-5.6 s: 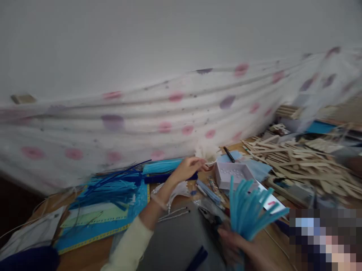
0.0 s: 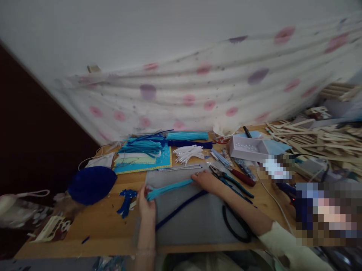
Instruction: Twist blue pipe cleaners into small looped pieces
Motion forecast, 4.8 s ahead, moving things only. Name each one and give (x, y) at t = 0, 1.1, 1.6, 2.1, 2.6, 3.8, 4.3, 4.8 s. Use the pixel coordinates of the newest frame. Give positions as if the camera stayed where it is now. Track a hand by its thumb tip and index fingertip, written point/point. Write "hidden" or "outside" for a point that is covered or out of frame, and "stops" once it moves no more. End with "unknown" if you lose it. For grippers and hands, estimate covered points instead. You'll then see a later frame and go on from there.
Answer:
bunch of light blue pipe cleaners: (170, 187) (176, 179) stops
dark blue pipe cleaner: (180, 209) (180, 202) (184, 202) (183, 202) (182, 200) (183, 198) (187, 195) (185, 201)
left hand: (145, 180)/(147, 189) (164, 187)/(169, 178) (176, 202)/(178, 202) (177, 204)/(176, 203) (176, 203)/(175, 201) (176, 199)/(175, 202) (175, 193)/(175, 196) (175, 191)/(177, 189)
right hand: (193, 183)/(193, 180) (202, 200)/(202, 201) (334, 224)/(344, 211) (328, 224)/(338, 212) (330, 222)/(351, 213) (305, 240)/(307, 235) (193, 205)/(188, 193) (184, 192)/(184, 200)

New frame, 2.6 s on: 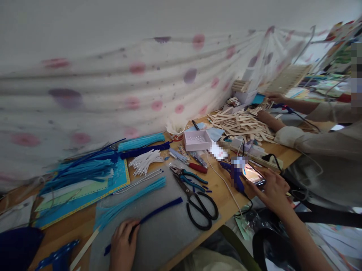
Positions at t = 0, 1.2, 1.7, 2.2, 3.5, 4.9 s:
dark blue pipe cleaner: hidden hidden hidden (139, 210) (173, 204) (174, 197)
left hand: (139, 227)/(140, 223) (138, 221)/(139, 224) (133, 217)/(136, 218) (132, 216)/(136, 210) (171, 220)/(172, 226) (164, 218)/(163, 212)
right hand: (251, 181)/(258, 169) (239, 208)/(239, 203) (155, 221)/(147, 211) (142, 212)/(145, 220) (175, 177)/(175, 187) (185, 181)/(181, 180)

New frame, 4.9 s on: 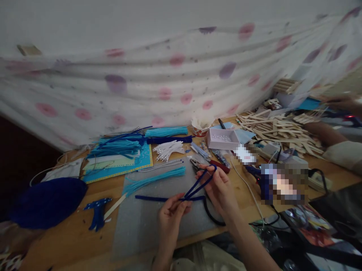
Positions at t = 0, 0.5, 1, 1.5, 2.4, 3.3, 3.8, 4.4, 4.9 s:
dark blue pipe cleaner: (199, 184) (198, 186) (196, 185) (192, 183) (187, 186) (193, 185) (196, 187) (201, 189) (203, 190)
left hand: (187, 200)/(183, 195) (185, 202)/(184, 200) (178, 199)/(179, 199) (175, 197)/(174, 205) (172, 206)/(173, 215) (179, 206)/(179, 211) (167, 200)/(178, 202) (182, 201)/(183, 212) (188, 209)/(190, 217)
right hand: (214, 170)/(210, 169) (212, 175)/(206, 172) (210, 174)/(204, 174) (201, 177)/(199, 179) (194, 176)/(195, 170) (203, 174)/(204, 167) (206, 173)/(209, 168) (211, 173)/(212, 168) (212, 174)/(213, 170)

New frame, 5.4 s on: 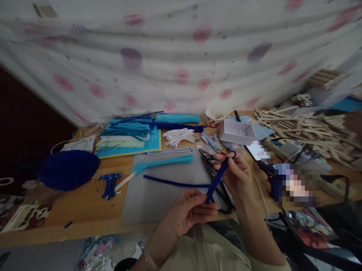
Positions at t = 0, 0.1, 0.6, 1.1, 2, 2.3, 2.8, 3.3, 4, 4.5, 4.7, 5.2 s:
dark blue pipe cleaner: (219, 175) (219, 175) (219, 174) (218, 176) (237, 184) (234, 183) (240, 184) (222, 177) (219, 181) (218, 181) (218, 182) (217, 178)
dark blue pipe cleaner: hidden hidden hidden hidden (179, 174) (175, 180) (170, 101) hidden hidden hidden hidden hidden
left hand: (208, 195)/(204, 200) (208, 193)/(203, 199) (206, 191)/(203, 195) (207, 191)/(204, 193) (171, 182)/(176, 180) (166, 182)/(176, 174) (156, 106)/(157, 108) (197, 185)/(202, 187) (205, 203)/(204, 198) (207, 204)/(205, 199) (207, 206)/(206, 205) (195, 204)/(198, 208)
right hand: (228, 160)/(229, 156) (228, 159)/(227, 156) (229, 158)/(228, 157) (230, 160)/(229, 159) (246, 170)/(243, 167) (241, 169)/(239, 167) (248, 169)/(245, 167) (231, 161)/(228, 159) (230, 164)/(228, 160) (228, 164)/(226, 160) (227, 165)/(225, 161) (229, 172)/(225, 164)

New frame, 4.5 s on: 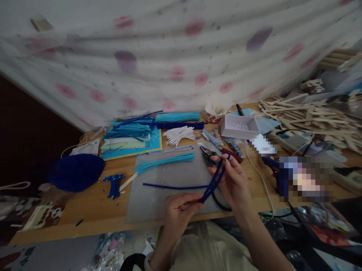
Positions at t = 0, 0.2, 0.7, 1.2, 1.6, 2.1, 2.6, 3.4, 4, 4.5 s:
dark blue pipe cleaner: (215, 179) (215, 180) (214, 176) (211, 175) (212, 182) (211, 183) (212, 181) (210, 180) (211, 180) (207, 182)
left hand: (204, 202)/(203, 197) (205, 204)/(204, 204) (193, 202)/(195, 207) (192, 200)/(191, 202) (188, 202)/(181, 212) (188, 201)/(178, 215) (188, 202)/(177, 215) (188, 198)/(177, 210) (192, 197)/(182, 197) (203, 186)/(206, 180)
right hand: (225, 161)/(223, 157) (223, 162)/(222, 158) (225, 169)/(221, 161) (215, 181)/(209, 177) (229, 168)/(225, 169) (232, 165)/(228, 167) (227, 169)/(228, 162) (224, 167)/(226, 161) (221, 167)/(221, 159) (207, 178)/(203, 172)

